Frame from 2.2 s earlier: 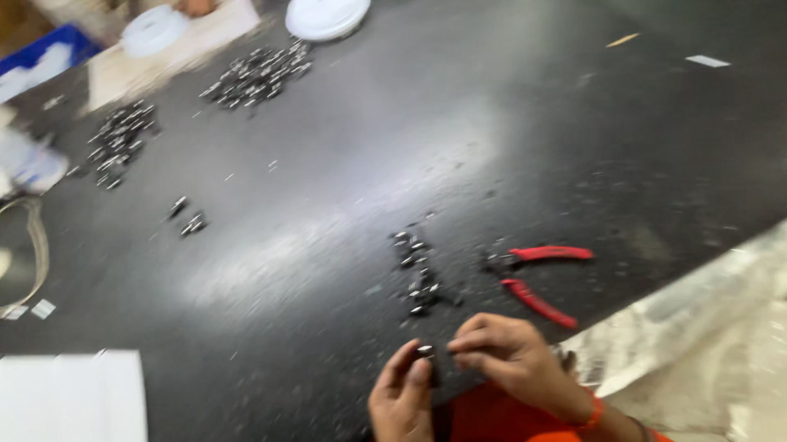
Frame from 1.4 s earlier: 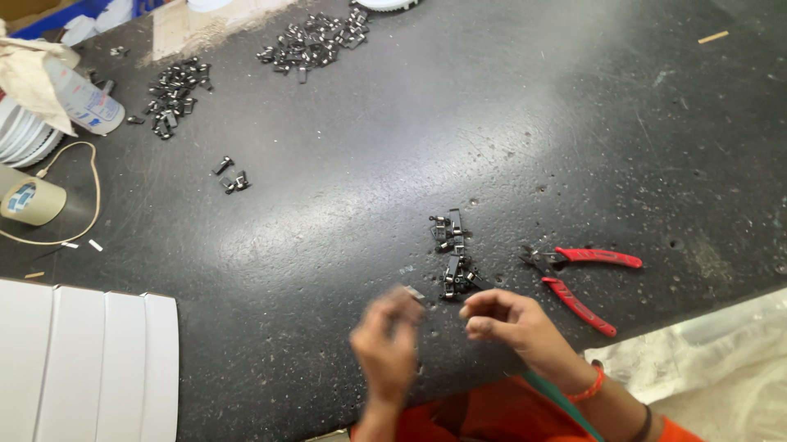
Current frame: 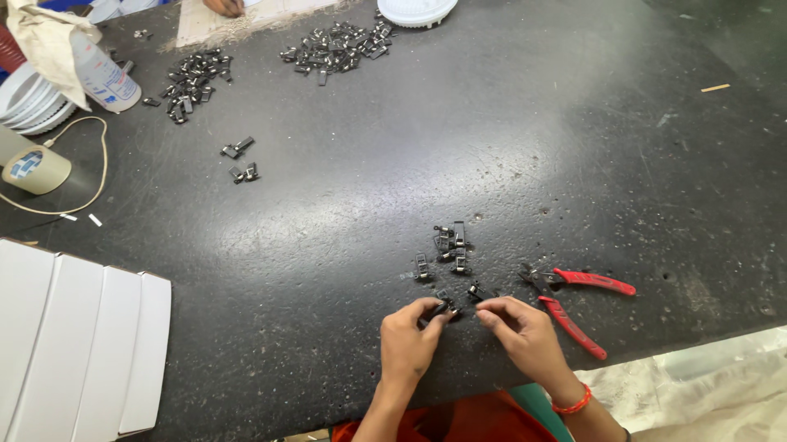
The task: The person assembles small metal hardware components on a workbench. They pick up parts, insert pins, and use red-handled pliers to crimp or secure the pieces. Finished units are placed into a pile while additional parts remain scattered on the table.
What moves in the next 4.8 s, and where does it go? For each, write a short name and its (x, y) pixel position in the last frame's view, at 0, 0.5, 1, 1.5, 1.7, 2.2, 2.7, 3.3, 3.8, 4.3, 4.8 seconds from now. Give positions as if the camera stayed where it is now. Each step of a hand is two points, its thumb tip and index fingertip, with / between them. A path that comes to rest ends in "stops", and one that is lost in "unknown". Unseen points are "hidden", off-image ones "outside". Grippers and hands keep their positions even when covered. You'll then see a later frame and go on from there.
red-handled pliers: (563, 292) (563, 292) (563, 292) (538, 329) (515, 361) (516, 362) (519, 360) (558, 303) (572, 290) stops
black spring clip: (432, 313) (434, 327) (437, 343) (441, 361) (444, 361) (449, 364) (451, 363) (438, 351) (456, 371) (425, 343) (457, 356)
left hand: (447, 314)/(439, 304) (466, 335)/(471, 339) (490, 350)/(494, 335) (472, 342)/(472, 333) (474, 345)/(476, 338) (480, 348)/(480, 339) (484, 349)/(484, 338) (464, 336)/(473, 328) (457, 342)/(464, 323) (442, 338)/(435, 327) (451, 351)/(450, 335)
right hand: (482, 315)/(478, 308) (477, 360)/(473, 351) (506, 351)/(484, 341) (552, 353)/(531, 304) (516, 379)/(500, 328) (510, 378)/(499, 333) (510, 383)/(500, 329) (543, 312)/(547, 274) (491, 353)/(491, 343) (479, 364)/(473, 356) (484, 351)/(479, 343)

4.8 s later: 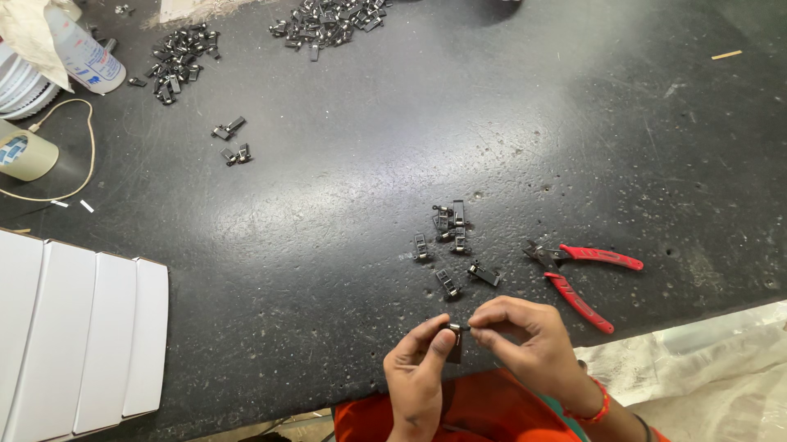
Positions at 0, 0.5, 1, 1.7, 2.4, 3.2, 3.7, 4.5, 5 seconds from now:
red-handled pliers: (571, 270) (571, 270) (571, 270) (571, 270) (571, 270) (535, 352) (526, 353) (578, 267) (578, 267)
black spring clip: (454, 340) (400, 256) (265, 132) stops
black spring clip: (422, 248) (422, 248) (425, 259) (423, 315) (471, 358) (450, 346) (470, 348) (468, 371) (430, 357)
left hand: (448, 336)/(447, 319) (390, 258)/(399, 254) (427, 274)/(428, 254) (436, 311)/(432, 285) (489, 342)/(495, 328) (475, 332)/(479, 321) (487, 332)/(485, 326) (471, 334)/(476, 323) (429, 324)/(438, 318)
right hand: (481, 335)/(475, 327) (476, 294)/(467, 283) (493, 305)/(491, 296) (479, 312)/(474, 303) (521, 341)/(505, 344) (536, 359)/(512, 307) (526, 364)/(505, 321) (498, 351)/(495, 335) (458, 371)/(459, 360)

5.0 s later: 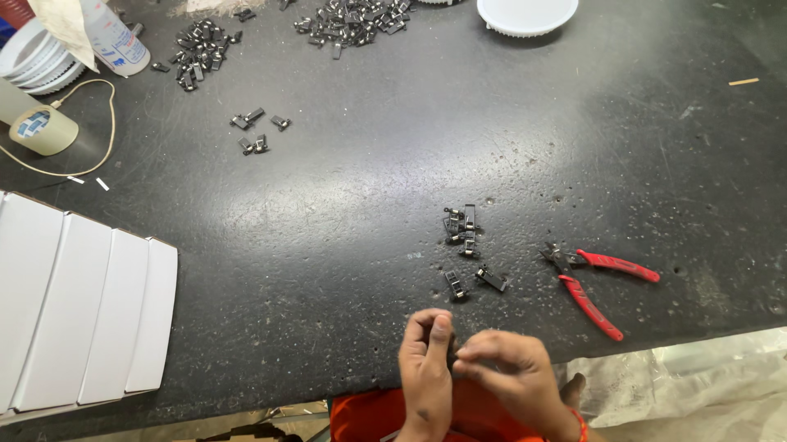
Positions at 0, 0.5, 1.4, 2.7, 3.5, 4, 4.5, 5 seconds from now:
red-handled pliers: (584, 274) (584, 274) (584, 274) (584, 274) (576, 302) (523, 352) (578, 300) (590, 282)
black spring clip: (448, 347) (464, 338) (282, 127) stops
black spring clip: (455, 286) (455, 286) (455, 286) (401, 314) (448, 346) (464, 348) (458, 337) (462, 364)
left hand: (440, 320)/(449, 314) (457, 339)/(454, 317) (333, 166)/(320, 152) (426, 300)/(437, 298) (477, 330)/(479, 322) (488, 336)/(488, 333) (480, 325)/(487, 320) (457, 326)/(466, 312)
right hand: (466, 368)/(467, 358) (487, 343)/(486, 332) (531, 301)/(531, 283) (526, 324)/(516, 332) (573, 315)/(569, 272) (521, 373)/(511, 320) (551, 305)/(564, 265) (500, 341)/(500, 330)

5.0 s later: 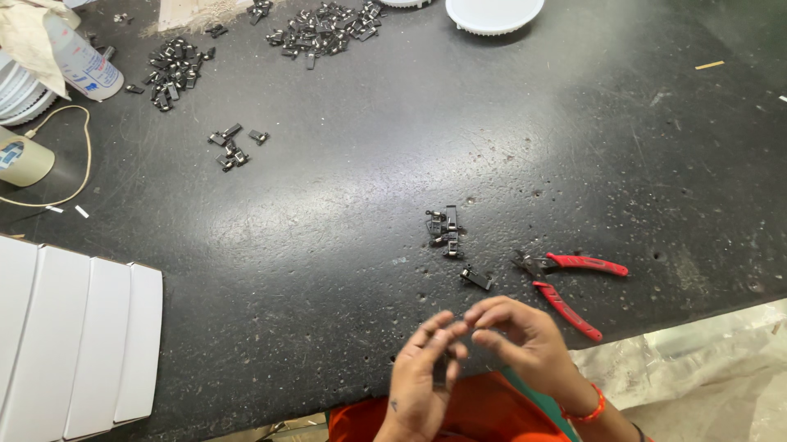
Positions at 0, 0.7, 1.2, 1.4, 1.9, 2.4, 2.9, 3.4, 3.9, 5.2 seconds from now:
red-handled pliers: (557, 277) (557, 277) (557, 277) (557, 277) (557, 277) (557, 277) (557, 277) (557, 277) (557, 277) (508, 349)
black spring clip: (441, 366) (443, 347) (452, 345) (399, 269) (216, 155) stops
black spring clip: (476, 277) (476, 277) (476, 277) (476, 277) (478, 278) (440, 298) (448, 334) (468, 334) (469, 354) (436, 341)
left hand: (437, 328)/(446, 313) (438, 343)/(434, 325) (455, 354)/(448, 338) (396, 266)/(401, 264) (466, 280)/(473, 262) (463, 303)/(455, 281) (460, 331)/(459, 326) (454, 319)/(467, 323) (429, 325)/(445, 327) (461, 326)/(465, 320)
right hand: (480, 339)/(479, 328) (471, 345)/(464, 336) (469, 340)/(465, 337) (471, 305)/(463, 296) (488, 324)/(486, 316) (490, 320)/(488, 313) (473, 344)/(469, 339) (486, 345)/(485, 350) (493, 346)/(494, 358) (502, 359)/(491, 310)

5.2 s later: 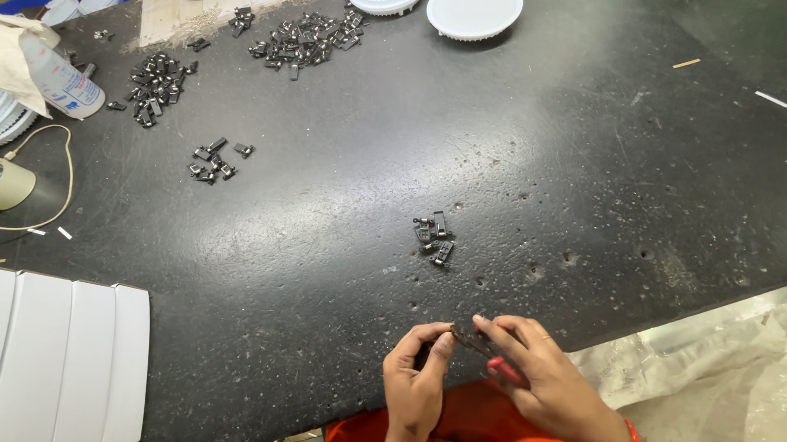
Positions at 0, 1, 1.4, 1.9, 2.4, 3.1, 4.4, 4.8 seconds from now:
red-handled pliers: (496, 359) (557, 271) (557, 271) (557, 271) (557, 271) (557, 271) hidden hidden
black spring clip: (423, 355) (447, 349) (417, 323) (389, 297) (384, 292) (380, 303) (243, 241) (229, 241)
left hand: (448, 338)/(452, 331) (445, 333)/(455, 329) (455, 351)/(461, 352) (383, 282)/(382, 259) (384, 283)/(381, 256) (376, 287)/(380, 263) (249, 242)/(253, 235) (236, 243)/(235, 235)
right hand: (491, 369)/(477, 320) (510, 298)/(514, 265) (465, 360)/(457, 349) (475, 254)/(462, 252) (505, 279)/(495, 278) (494, 286)/(487, 284) (273, 182)/(248, 159) (257, 223)/(222, 223)

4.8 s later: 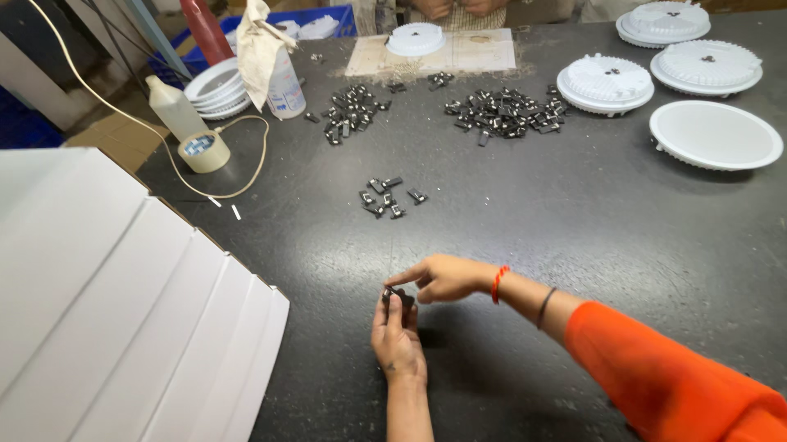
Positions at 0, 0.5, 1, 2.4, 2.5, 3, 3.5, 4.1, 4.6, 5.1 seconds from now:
black spring clip: (398, 298) (404, 302) (409, 298) (409, 295) (409, 296) (414, 294) (417, 297) stops
left hand: (396, 298)/(393, 286) (398, 299)/(397, 288) (405, 297)/(403, 286) (403, 293)/(401, 282) (406, 294)/(401, 283) (409, 291)/(406, 281) (412, 293)/(408, 282) (421, 292)/(415, 282) stops
right hand: (425, 285)/(390, 271) (420, 256)/(419, 276) (473, 234)/(452, 218) (504, 439)/(501, 423) (463, 374)/(453, 363) (449, 183)/(445, 186) (475, 181)/(467, 182) (434, 164)/(425, 157) (450, 206)/(440, 205) (408, 197)/(399, 199)

